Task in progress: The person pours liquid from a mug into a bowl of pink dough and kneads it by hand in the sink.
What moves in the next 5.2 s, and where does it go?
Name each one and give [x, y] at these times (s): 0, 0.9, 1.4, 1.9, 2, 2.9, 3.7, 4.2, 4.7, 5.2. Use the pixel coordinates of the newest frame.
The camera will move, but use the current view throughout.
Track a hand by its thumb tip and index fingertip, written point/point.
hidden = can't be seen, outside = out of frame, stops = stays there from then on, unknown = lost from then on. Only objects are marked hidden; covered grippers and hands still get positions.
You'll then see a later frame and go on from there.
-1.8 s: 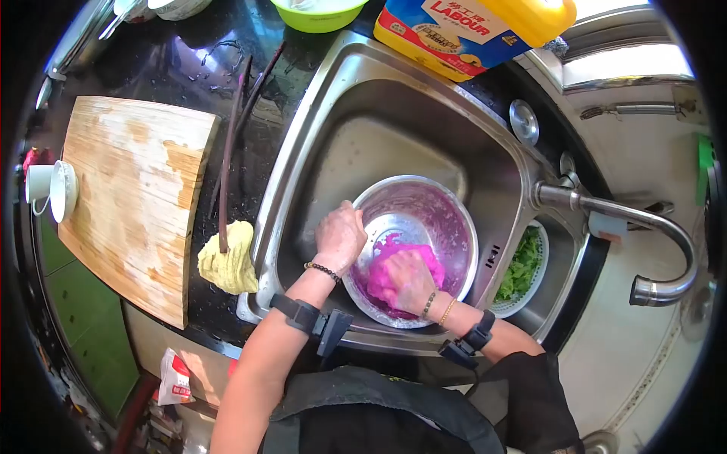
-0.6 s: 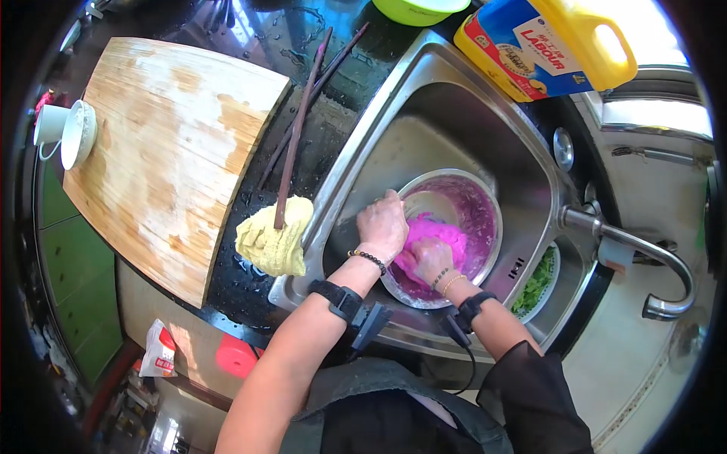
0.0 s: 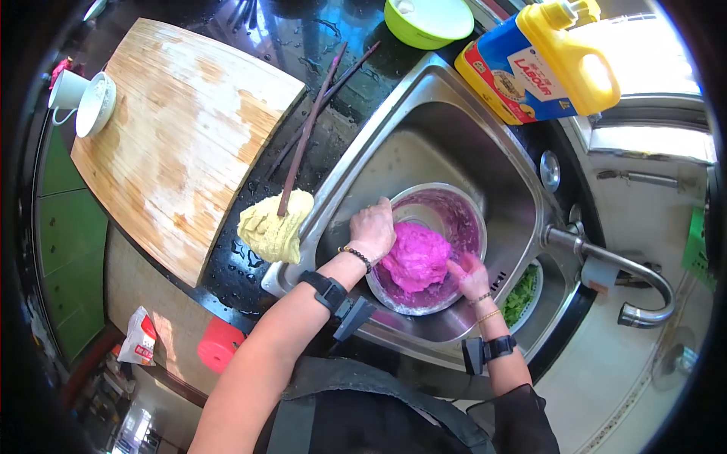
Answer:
pink dough: [416, 257] [408, 248] [408, 261] [431, 269] [437, 267] [427, 252] [417, 257] [417, 254] [413, 252] [400, 267]
right hand: [444, 262]/[453, 254] [424, 265]/[422, 248] [399, 234]/[400, 218] [437, 296]/[432, 281] [443, 295]/[447, 281] [388, 260]/[401, 258] [425, 264]/[436, 257] [394, 276]/[394, 266] [389, 264]/[391, 252] [382, 247]/[381, 233]

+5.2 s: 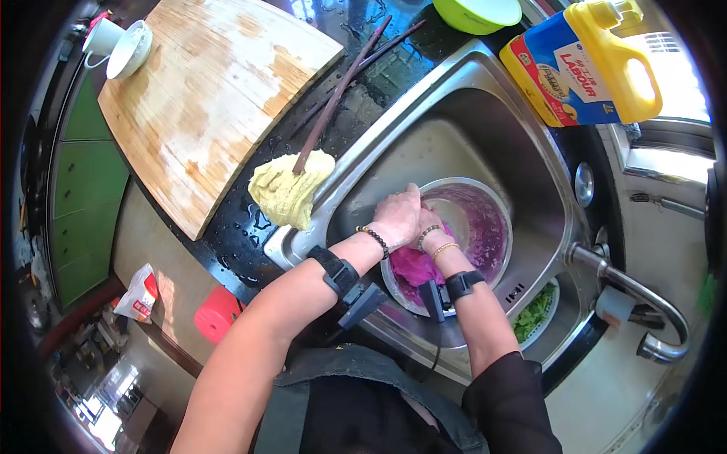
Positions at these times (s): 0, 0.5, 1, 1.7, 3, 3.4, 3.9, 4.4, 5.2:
pink dough: [416, 261] [448, 265] [440, 263] [433, 252] [420, 269] [461, 266] [435, 257] [443, 249] [435, 249]
right hand: [401, 236]/[403, 222] [455, 286]/[461, 273] [441, 285]/[440, 272] [432, 247]/[433, 227] [403, 245]/[410, 219] [470, 265]/[482, 249] [431, 274]/[447, 255] [411, 256]/[417, 234] [458, 247]/[472, 237]

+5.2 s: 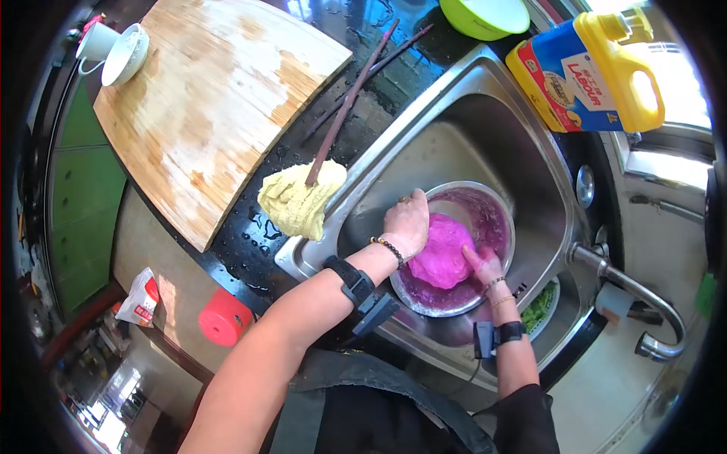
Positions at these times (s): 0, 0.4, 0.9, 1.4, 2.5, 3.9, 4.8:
right hand: [463, 249]/[476, 238] [438, 261]/[457, 242] [453, 261]/[448, 239] [440, 276]/[454, 277] [420, 277]/[429, 268] [423, 258]/[434, 247] [414, 233]/[416, 214]

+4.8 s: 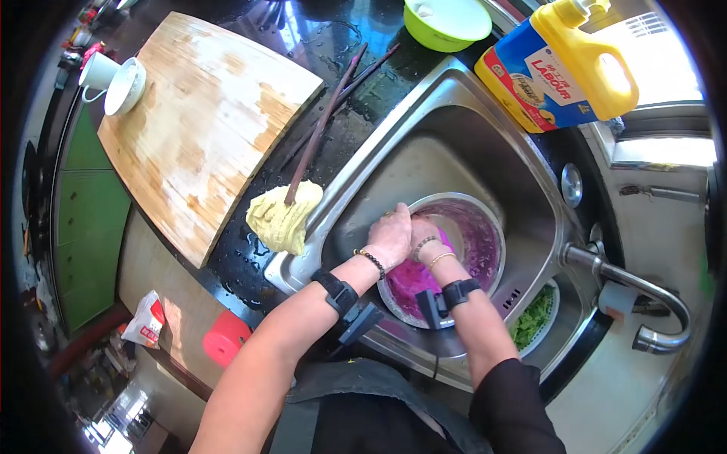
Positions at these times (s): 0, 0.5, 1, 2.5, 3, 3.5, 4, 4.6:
pink dough: [417, 270] [430, 285] [430, 276] [429, 262] [444, 274] [437, 272] [435, 255] [427, 243]
steel mixing bowl: [440, 260] [447, 269] [439, 258] [446, 255] [453, 252] stops
left hand: [401, 235]/[398, 218] [402, 239]/[400, 220] [402, 230]/[402, 215] [404, 221]/[390, 225] [435, 201]/[418, 200] [401, 227]/[389, 231] [402, 232]/[392, 233] [401, 215]/[397, 220]
right hand: [402, 247]/[404, 229] [428, 303]/[427, 282] [434, 308]/[450, 306] [392, 235]/[397, 232] [435, 300]/[442, 298] [444, 297]/[448, 289] [427, 250]/[428, 239] [435, 237]/[445, 219]

